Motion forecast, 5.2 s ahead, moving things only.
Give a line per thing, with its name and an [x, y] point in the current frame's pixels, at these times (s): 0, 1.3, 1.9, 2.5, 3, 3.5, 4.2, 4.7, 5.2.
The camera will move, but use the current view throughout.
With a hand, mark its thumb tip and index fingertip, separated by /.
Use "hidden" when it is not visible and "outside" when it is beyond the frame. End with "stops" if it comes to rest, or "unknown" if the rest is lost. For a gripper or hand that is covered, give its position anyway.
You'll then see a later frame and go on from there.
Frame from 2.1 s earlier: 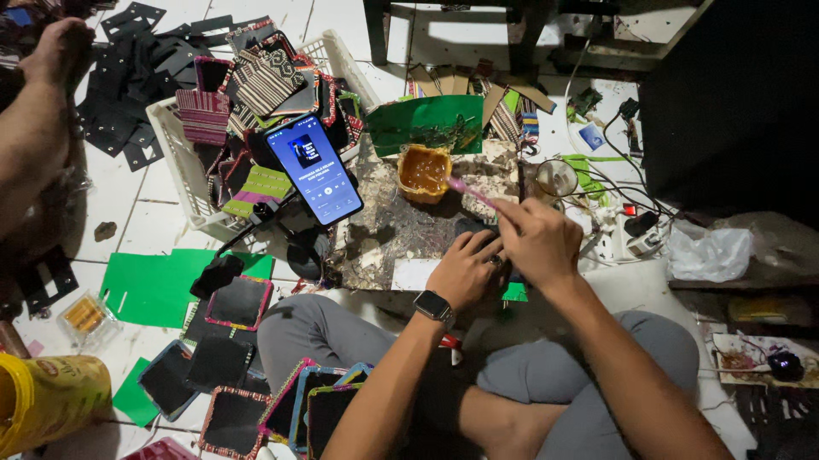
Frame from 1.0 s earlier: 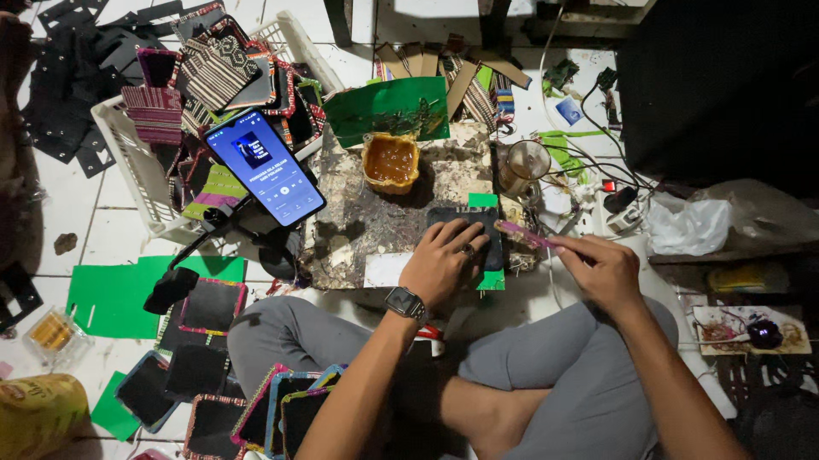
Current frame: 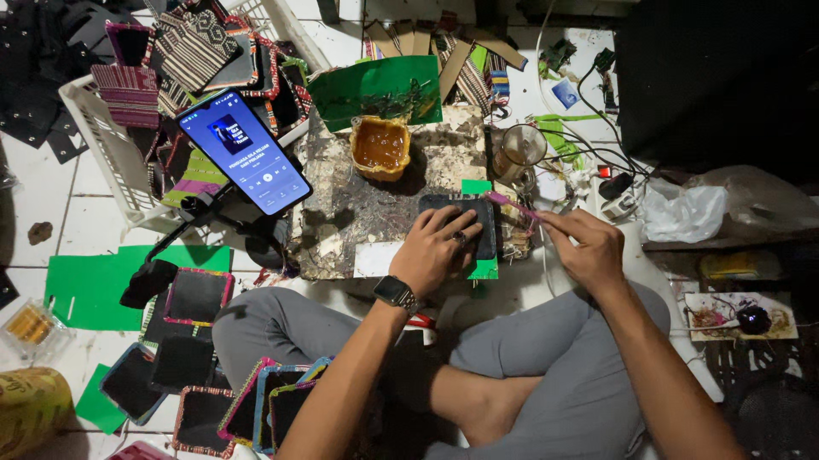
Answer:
pink toothbrush: [532, 215] [536, 269] [534, 277] [528, 219] [524, 292] [573, 283] [574, 280] [549, 262] [414, 153]
black square panel with patterned trim: [458, 226] [456, 228] [456, 227] [457, 226] [456, 226] [440, 235] [455, 230] [461, 230] [457, 225]
left hand: [469, 252]/[482, 225] [467, 253]/[479, 228] [467, 250]/[479, 227] [467, 250]/[479, 228] [467, 249]/[479, 227] [442, 247]/[445, 230] [475, 245]/[473, 211] [481, 243]/[477, 210] [466, 242]/[468, 233]
right hand: [543, 224]/[536, 215] [554, 281]/[545, 271] [554, 291]/[545, 281] [542, 230]/[533, 219] [542, 306]/[534, 295] [584, 298]/[580, 283] [583, 297]/[578, 279] [556, 274]/[553, 259] [425, 161]/[420, 153]

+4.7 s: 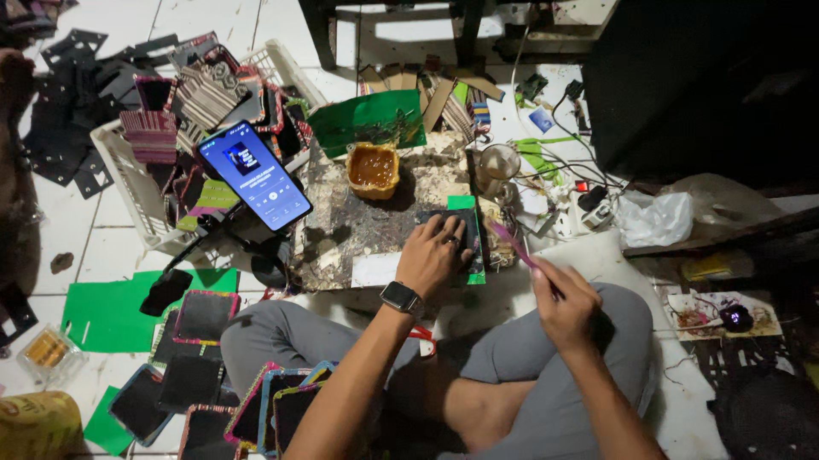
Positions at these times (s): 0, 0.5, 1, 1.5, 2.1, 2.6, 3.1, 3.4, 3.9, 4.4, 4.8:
pink toothbrush: [527, 259] [403, 169] [417, 165] [495, 169] [529, 271] [520, 242] [522, 247] [521, 263] [522, 253] [517, 282] [518, 288]
left hand: [470, 251]/[465, 221] [457, 252]/[458, 244] [455, 243]/[460, 233] [451, 244]/[463, 226] [452, 244]/[463, 225] [452, 248]/[464, 225] [463, 251]/[464, 225] [463, 252]/[464, 224] [462, 251]/[462, 225] [460, 252]/[463, 226] [450, 250]/[462, 226]
right hand: [535, 270]/[531, 256] [413, 175]/[408, 168] [428, 173]/[424, 165] [511, 188]/[503, 172] [540, 276]/[533, 270] [532, 247]/[523, 238] [530, 257]/[523, 246] [532, 270]/[526, 261] [532, 258]/[525, 250] [530, 291]/[523, 282] [533, 295]/[526, 286]

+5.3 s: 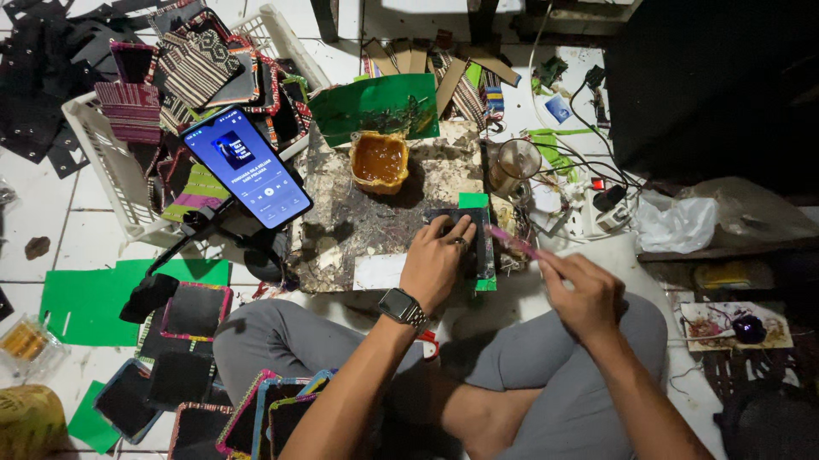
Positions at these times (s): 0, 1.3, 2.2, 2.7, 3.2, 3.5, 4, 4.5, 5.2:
pink toothbrush: [530, 250] [532, 274] [558, 308] [572, 300] stops
black square panel with patterned trim: [457, 241] [456, 241] [457, 243] [439, 263] [444, 249] stops
left hand: [472, 256]/[474, 227] [468, 251]/[473, 226] [455, 248]/[469, 225] [435, 282]/[449, 264] [444, 250]/[451, 223] [440, 264]/[452, 241] [446, 265]/[455, 240] [352, 302]/[351, 264] [444, 266]/[462, 246]
right hand: [540, 261]/[537, 251] [544, 284]/[538, 274] [568, 323]/[564, 310] [587, 321]/[582, 308] [583, 321]/[578, 307] stops

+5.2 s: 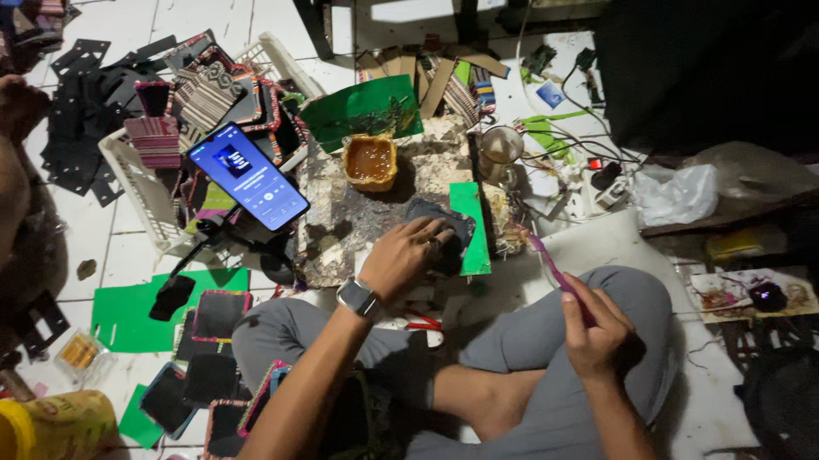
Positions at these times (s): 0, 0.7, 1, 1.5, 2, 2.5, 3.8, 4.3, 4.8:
pink toothbrush: [557, 272] [549, 266] [550, 266] [505, 199] [392, 163] [406, 147] [520, 224] [516, 210] [518, 211]
black square panel with patterned trim: [436, 234] [446, 224] stops
left hand: [435, 252]/[451, 232] [447, 233]/[458, 211] [455, 233]/[458, 213] [453, 230]/[464, 213] [450, 231]/[452, 232] [457, 228]/[462, 220] [464, 234]/[463, 212] stops
right hand: [570, 295]/[566, 276] [566, 290]/[561, 272] [564, 290]/[559, 272] [519, 213]/[513, 199] [403, 168]/[399, 163] [427, 163]/[415, 154] [534, 232]/[523, 220] [530, 220]/[521, 208] [533, 221]/[524, 208]

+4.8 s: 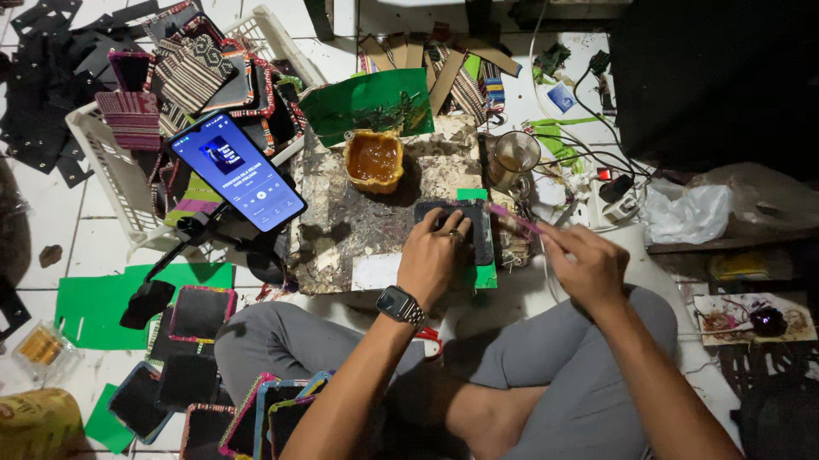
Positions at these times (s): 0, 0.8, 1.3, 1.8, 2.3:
pink toothbrush: [531, 227] [537, 252] [530, 279] [536, 256] [526, 229]
right hand: [546, 238]/[538, 224] [548, 261]/[539, 248] [547, 289]/[536, 276] [547, 266]/[540, 254] [537, 241]/[531, 229]

